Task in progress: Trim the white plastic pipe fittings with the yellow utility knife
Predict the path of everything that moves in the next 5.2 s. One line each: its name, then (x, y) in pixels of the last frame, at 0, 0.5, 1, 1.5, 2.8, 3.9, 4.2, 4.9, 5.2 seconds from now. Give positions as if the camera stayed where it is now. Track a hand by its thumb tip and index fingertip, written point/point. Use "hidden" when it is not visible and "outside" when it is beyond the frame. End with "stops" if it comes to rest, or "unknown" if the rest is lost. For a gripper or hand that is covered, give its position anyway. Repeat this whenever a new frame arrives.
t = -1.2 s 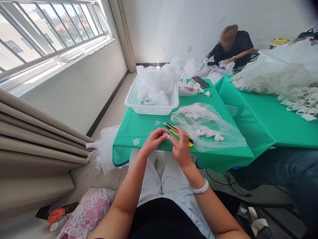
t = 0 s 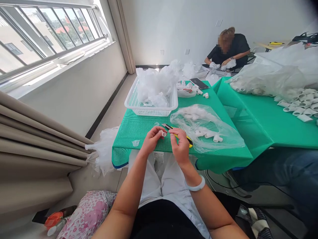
yellow utility knife: (179, 135) (179, 135) (179, 135) (179, 135) (179, 135) (179, 135) (179, 135) (185, 142) (176, 148)
right hand: (172, 135)/(167, 134) (171, 137)/(167, 137) (162, 138)/(163, 134) (166, 135)/(167, 131) (164, 138)/(165, 137) (172, 134)/(168, 133) (175, 133)/(169, 132) (176, 138)/(177, 133) (172, 139)/(168, 134)

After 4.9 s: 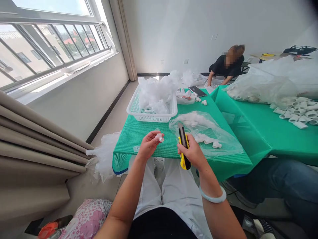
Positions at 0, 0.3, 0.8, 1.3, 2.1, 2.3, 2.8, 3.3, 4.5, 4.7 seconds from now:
yellow utility knife: (184, 148) (175, 154) (176, 159) (173, 158) (171, 159) (172, 159) (175, 152) (175, 149) stops
white plastic pipe fitting: (160, 137) (161, 137) (165, 139) (166, 141) (166, 141) stops
left hand: (160, 138)/(160, 133) (159, 136)/(162, 134) (164, 138)/(165, 138) (165, 139)/(165, 140) (162, 141)/(164, 140) (164, 143)/(164, 140) (165, 144)/(166, 144) (168, 145)/(167, 144) (169, 145)/(166, 141) (169, 145)/(166, 141)
right hand: (176, 144)/(178, 139) (173, 145)/(169, 140) (168, 144)/(169, 148) (167, 143)/(169, 151) (167, 144)/(171, 152) (168, 144)/(170, 153) (168, 145)/(175, 152) stops

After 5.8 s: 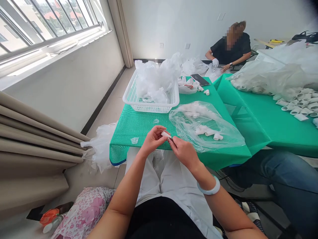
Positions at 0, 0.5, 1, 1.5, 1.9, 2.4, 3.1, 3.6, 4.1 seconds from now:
yellow utility knife: (174, 143) (178, 146) (176, 146) (176, 146) (180, 148) (178, 144) (180, 144) (177, 148) (179, 152)
left hand: (169, 137)/(166, 131) (170, 139)/(172, 132) (170, 139)/(169, 137) (170, 140)/(171, 136) (169, 139)/(170, 136) (170, 139)/(171, 137) (167, 135)/(167, 132) (166, 134)/(167, 131) (163, 134)/(166, 131)

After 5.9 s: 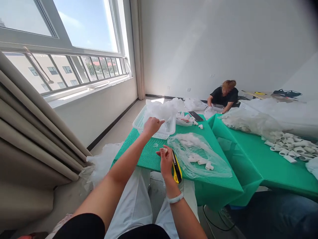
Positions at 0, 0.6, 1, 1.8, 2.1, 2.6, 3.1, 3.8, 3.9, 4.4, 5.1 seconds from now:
small translucent plastic bag: (161, 116) (163, 134) (167, 154) (161, 167) (159, 165) (159, 158) (160, 154) (150, 154) (155, 157) (154, 183) (109, 159)
left hand: (165, 124)/(161, 128) (160, 130)/(159, 129) (150, 144)/(148, 150) (153, 160)/(153, 160) (152, 155)/(155, 155) (148, 175)/(152, 171) (154, 176)/(151, 180) (152, 168)/(151, 169) (150, 165)/(151, 165) (144, 171)/(141, 172) (107, 168)/(105, 164)
right hand: (163, 148)/(163, 146) (164, 150)/(163, 146) (176, 156)/(177, 156) (170, 178)/(166, 170) (168, 172)/(162, 171) (167, 156)/(163, 152) (160, 163)/(156, 165) (155, 161)/(153, 146) (159, 163)/(155, 152) (157, 167)/(162, 171) (117, 152)/(116, 152)

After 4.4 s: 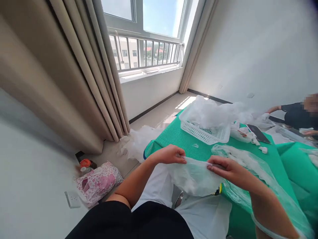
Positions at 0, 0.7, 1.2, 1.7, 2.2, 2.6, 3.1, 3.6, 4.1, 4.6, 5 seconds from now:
white plastic pipe fitting: hidden hidden hidden hidden hidden (205, 151) (206, 153) (206, 155) (205, 156) (204, 155) (204, 158)
small translucent plastic bag: (195, 177) (147, 135) hidden hidden hidden hidden hidden hidden hidden hidden hidden
left hand: (186, 161)/(182, 160) (144, 142)/(143, 138) (176, 137)/(178, 135) (238, 178)/(246, 183) (236, 166)/(243, 167) (209, 151)/(207, 148) (208, 153)/(208, 150) (209, 158)/(206, 154) (209, 160)/(206, 156) (209, 159)/(208, 156) (207, 159)/(208, 159)
right hand: (206, 165)/(206, 170) (156, 133)/(155, 132) (185, 140)/(181, 136) (271, 195)/(255, 183) (254, 186)/(258, 180) (201, 159)/(208, 150) (207, 155)/(206, 150) (207, 159)/(206, 156) (205, 160)/(205, 156) (209, 162)/(204, 156) (202, 162)/(197, 156)

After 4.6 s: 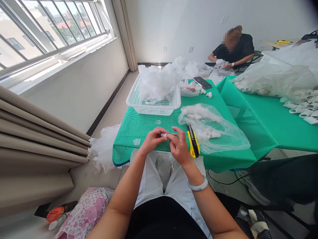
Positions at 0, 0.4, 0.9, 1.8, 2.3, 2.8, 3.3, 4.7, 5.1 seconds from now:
left hand: (169, 138)/(169, 135) (170, 138)/(171, 136) (169, 137)/(169, 135) (169, 137)/(168, 135) (167, 137)/(169, 136) (167, 139)/(168, 134) (169, 138)/(170, 136) (166, 134)/(166, 126) (164, 132)/(167, 131)
right hand: (172, 140)/(166, 137) (167, 142)/(161, 139) (172, 138)/(168, 138) (176, 140)/(167, 138) (172, 138)/(167, 138) (170, 139)/(170, 136) (171, 141)/(164, 139) (176, 133)/(171, 131) (186, 136)/(186, 132)

